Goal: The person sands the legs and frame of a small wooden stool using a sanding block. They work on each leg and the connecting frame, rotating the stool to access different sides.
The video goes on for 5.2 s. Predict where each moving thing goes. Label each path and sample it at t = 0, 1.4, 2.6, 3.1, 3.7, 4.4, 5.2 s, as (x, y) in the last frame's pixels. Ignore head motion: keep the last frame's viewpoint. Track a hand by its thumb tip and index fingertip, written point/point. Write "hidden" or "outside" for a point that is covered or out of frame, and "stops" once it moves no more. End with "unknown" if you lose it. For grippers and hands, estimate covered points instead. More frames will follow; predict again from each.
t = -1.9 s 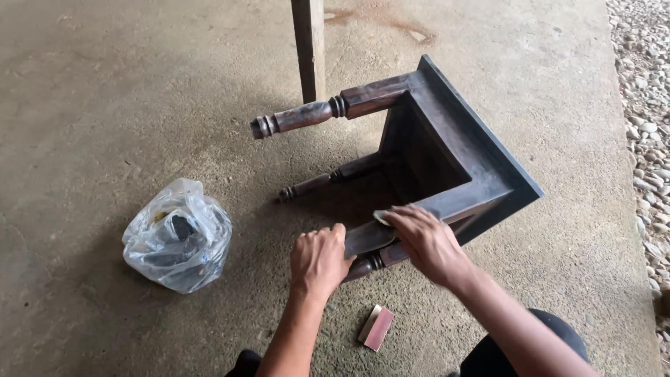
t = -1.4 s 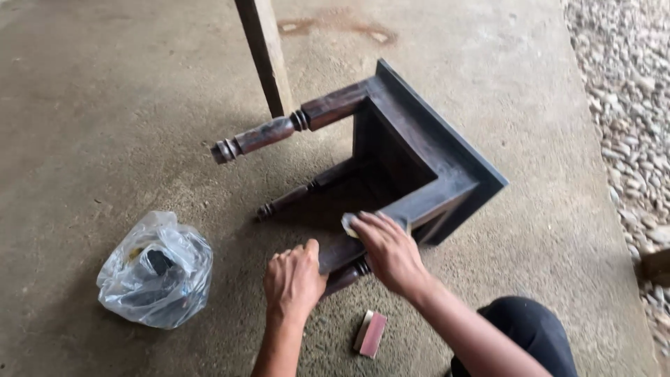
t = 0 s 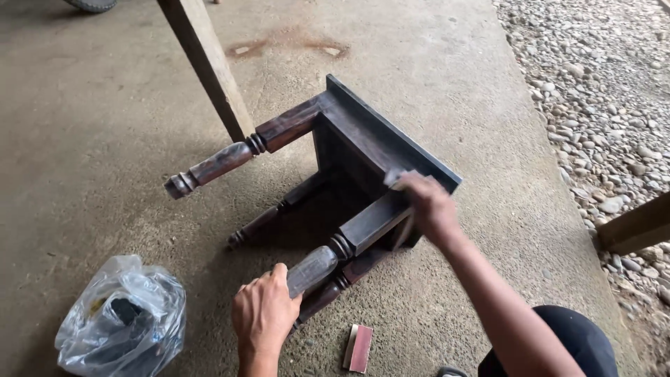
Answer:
small dark wooden stool: (340, 180) (341, 166) (337, 165) (332, 163) (335, 161) (339, 172) (355, 173)
grey and yellow sanding block: (397, 179) (344, 149) (326, 136) (347, 157) (385, 173) (396, 185) (300, 208)
left hand: (292, 291)/(276, 279) (285, 292)/(273, 289) (282, 286)/(273, 287) (282, 290)/(274, 284) (282, 285)/(273, 281) (287, 288)/(274, 283) (285, 215)/(286, 224)
right hand: (398, 197)/(387, 185) (350, 155)/(341, 156) (336, 136)/(327, 131) (360, 158)/(344, 157) (403, 177)/(386, 164) (415, 202)/(402, 194) (362, 190)/(357, 184)

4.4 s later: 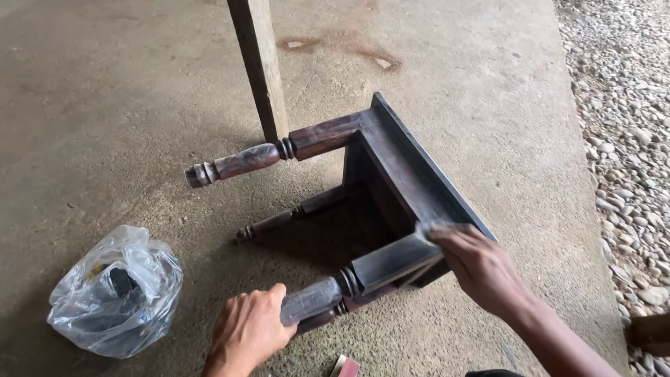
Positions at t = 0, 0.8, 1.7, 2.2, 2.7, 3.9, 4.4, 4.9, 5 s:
small dark wooden stool: (368, 204) (388, 216) (382, 205) (373, 208) (370, 209) (374, 202) (373, 203) (378, 200) (380, 197)
grey and yellow sanding block: (427, 234) (319, 237) (419, 234) (434, 224) (452, 224) (413, 239) (416, 239) (385, 260) (406, 239)
left hand: (287, 317)/(274, 308) (303, 244)/(302, 248) (450, 250)/(434, 234) (445, 263)/(449, 232) (454, 262)/(465, 238) (424, 281)/(430, 254) (426, 278)/(435, 252) (385, 309)/(402, 270) (411, 288)/(428, 252)
right hand: (444, 258)/(431, 245) (392, 236)/(387, 228) (470, 201)/(470, 215) (471, 200)/(464, 211) (494, 207)/(468, 210) (483, 197)/(466, 208) (484, 197)/(468, 206) (499, 198)/(469, 205) (498, 200)/(469, 206)

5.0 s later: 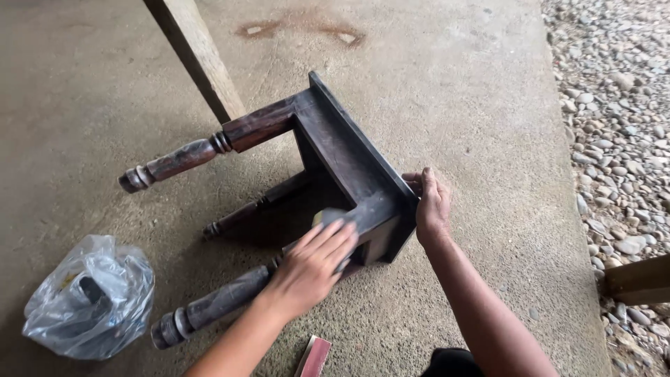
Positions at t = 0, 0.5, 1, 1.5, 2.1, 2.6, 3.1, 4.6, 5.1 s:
small dark wooden stool: (314, 183) (320, 187) (298, 183) (260, 185) (283, 187) (303, 189) (297, 191) (289, 185) (289, 185)
grey and yellow sanding block: (331, 222) (293, 253) (276, 243) (182, 144) (183, 150) (189, 139) (188, 140) (183, 141) (182, 141)
folded red sandpaper with white backing: (314, 357) (314, 357) (314, 357) (314, 357) (318, 348) (345, 332) (380, 279) (375, 217) (384, 212)
left hand: (340, 270)/(351, 232) (300, 299)/(313, 263) (266, 290)/(287, 263) (183, 155)/(190, 139) (181, 152)/(194, 139) (181, 133)/(185, 139) (180, 131)/(181, 144) (182, 134)/(186, 152) (181, 134)/(183, 154)
right hand: (428, 172)/(405, 181) (419, 177)/(407, 185) (419, 188)/(420, 198) (299, 211)/(307, 209) (296, 351)/(329, 351) (323, 334)/(345, 337) (362, 286)/(381, 268) (345, 209)/(355, 223) (355, 207)/(363, 223)

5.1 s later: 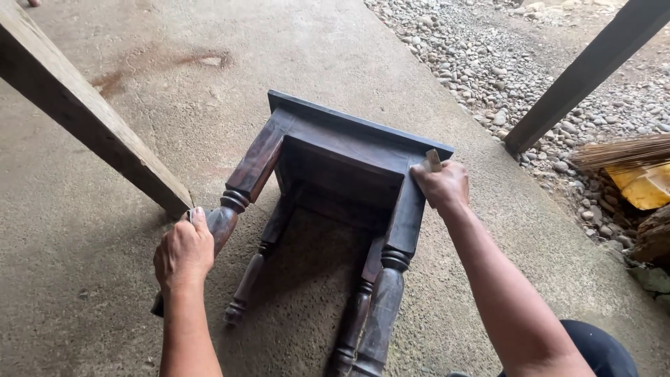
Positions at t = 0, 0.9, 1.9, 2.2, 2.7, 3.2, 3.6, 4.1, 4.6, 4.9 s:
folded red sandpaper with white backing: (433, 161) (439, 166) (425, 139) (418, 139) (419, 141) (458, 187) (421, 203) (418, 195) (420, 187) (427, 161)
right hand: (415, 170)/(426, 179) (419, 173)/(423, 176) (413, 155)/(429, 152) (414, 145)/(429, 147) (410, 156)/(424, 151) (442, 175)/(438, 186) (395, 186)/(414, 197) (397, 204)/(405, 177) (411, 200)/(409, 172) (412, 176)/(412, 154)

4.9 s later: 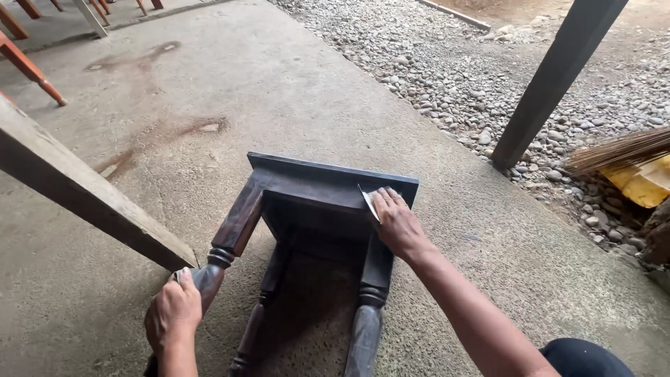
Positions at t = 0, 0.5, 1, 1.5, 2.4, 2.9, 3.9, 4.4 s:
small dark wooden stool: (316, 236) (315, 235) (314, 236) (317, 234) (318, 230) (317, 232) (330, 235) (330, 235)
grey and yellow sanding block: (180, 276) (182, 278) (181, 279) (187, 278) (185, 276) (186, 275) (326, 228) (375, 205)
folded red sandpaper with white backing: (371, 203) (366, 207) (365, 219) (363, 200) (369, 209) (367, 212) (451, 284) (416, 323)
left hand: (184, 269)/(184, 291) (185, 270)/(184, 290) (184, 271)/(179, 290) (185, 273)/(181, 291) (186, 270)/(182, 284) (185, 268)/(183, 284) (328, 241)/(318, 216) (399, 224)/(393, 199)
right hand: (380, 213)/(377, 192) (378, 216)/(376, 200) (379, 218)/(377, 205) (378, 208)/(376, 198) (386, 221)/(377, 199) (383, 211)/(380, 191) (449, 289)/(459, 278) (446, 184)/(445, 177)

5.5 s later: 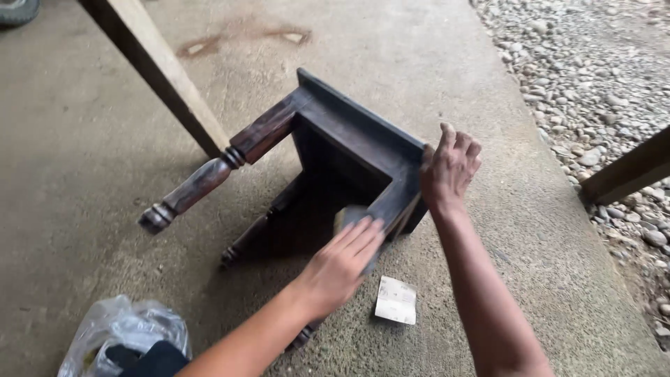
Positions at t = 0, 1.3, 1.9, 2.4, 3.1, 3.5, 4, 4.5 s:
small dark wooden stool: (335, 178) (314, 178) (319, 177) (325, 177) (332, 182) (332, 181) (258, 198) (291, 182)
grey and yellow sanding block: (354, 223) (315, 263) (262, 324) (256, 337) (317, 269) (320, 271) (253, 268) (270, 318)
left hand: (359, 261)/(380, 231) (317, 291)/(326, 262) (263, 352)/(272, 319) (259, 371)/(270, 333) (322, 298)/(328, 268) (317, 307)/(324, 272) (212, 276)/(246, 293) (251, 299)/(273, 299)
right hand: (427, 149)/(440, 133) (395, 165)/(422, 139) (395, 168)/(417, 144) (399, 170)/(421, 146) (416, 176)/(436, 186) (415, 177)/(440, 182) (306, 284)/(300, 248) (277, 340)/(257, 323)

